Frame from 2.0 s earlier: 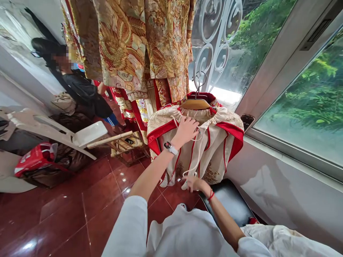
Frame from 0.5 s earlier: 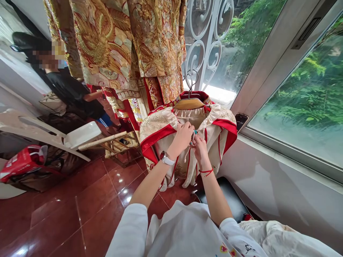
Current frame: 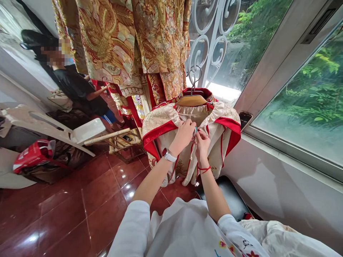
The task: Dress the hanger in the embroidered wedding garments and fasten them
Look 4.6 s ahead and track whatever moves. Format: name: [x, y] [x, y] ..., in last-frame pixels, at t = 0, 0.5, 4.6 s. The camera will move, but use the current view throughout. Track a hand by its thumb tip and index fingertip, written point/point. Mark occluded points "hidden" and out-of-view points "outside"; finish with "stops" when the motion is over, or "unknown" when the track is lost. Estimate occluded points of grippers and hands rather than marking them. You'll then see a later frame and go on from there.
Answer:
cream skirt with red trim: [191, 141] [191, 143] [261, 238]
light wooden hanger: [192, 101] [192, 101] [185, 101]
left hand: [190, 130]/[193, 129] [190, 129]/[194, 129] [169, 105]/[167, 96]
right hand: [195, 131]/[195, 132] [196, 133]/[196, 134] [266, 170]/[271, 161]

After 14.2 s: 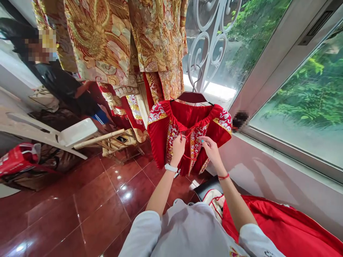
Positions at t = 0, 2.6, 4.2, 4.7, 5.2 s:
red embroidered pleated skirt: [189, 136] [191, 166] [196, 182] [193, 161] [185, 141]
left hand: [182, 138]/[186, 139] [157, 168]/[166, 167] [161, 186]/[162, 172] [149, 149]/[154, 138] [143, 125]/[148, 116]

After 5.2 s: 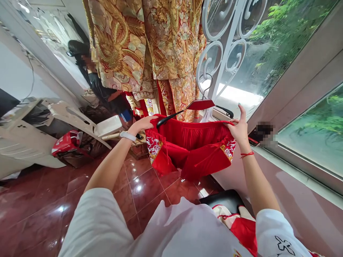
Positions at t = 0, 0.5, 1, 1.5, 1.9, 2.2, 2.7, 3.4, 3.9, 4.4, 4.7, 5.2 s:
red embroidered pleated skirt: [191, 148] [195, 149] [203, 162] [214, 151] [207, 149] [208, 145] [197, 149] [196, 142] [195, 143] [195, 146] stops
left hand: [152, 128]/[159, 119] [161, 114]/[166, 109] [182, 114]/[182, 112] [182, 117]/[181, 116] [181, 116]/[181, 116] [180, 116]/[181, 116] [181, 116]/[180, 110] [183, 163]/[180, 152] [187, 180]/[188, 174] [192, 189]/[195, 189] [189, 188]/[191, 186] [193, 182]/[196, 182]
right hand: [225, 124]/[237, 107] [226, 128]/[234, 116] [237, 134]/[250, 118] [260, 104]/[256, 103] [254, 107]/[249, 108] [258, 83]/[252, 85] [224, 123]/[227, 108] [195, 160]/[192, 153] [189, 178]/[187, 175] [192, 188]/[192, 178] [196, 181]/[198, 175] [198, 177]/[204, 176]

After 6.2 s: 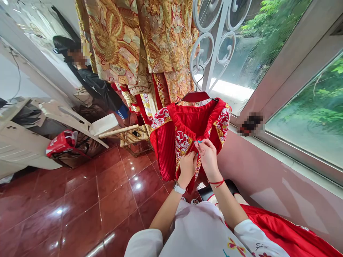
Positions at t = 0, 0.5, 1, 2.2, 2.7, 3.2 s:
left hand: [194, 155]/[197, 157] [182, 145]/[185, 146] [165, 111]/[163, 114] unknown
right hand: [197, 142]/[202, 144] [212, 132]/[216, 127] [237, 116]/[231, 101] [230, 118]/[225, 101] [209, 134]/[209, 127] [200, 140]/[197, 140]

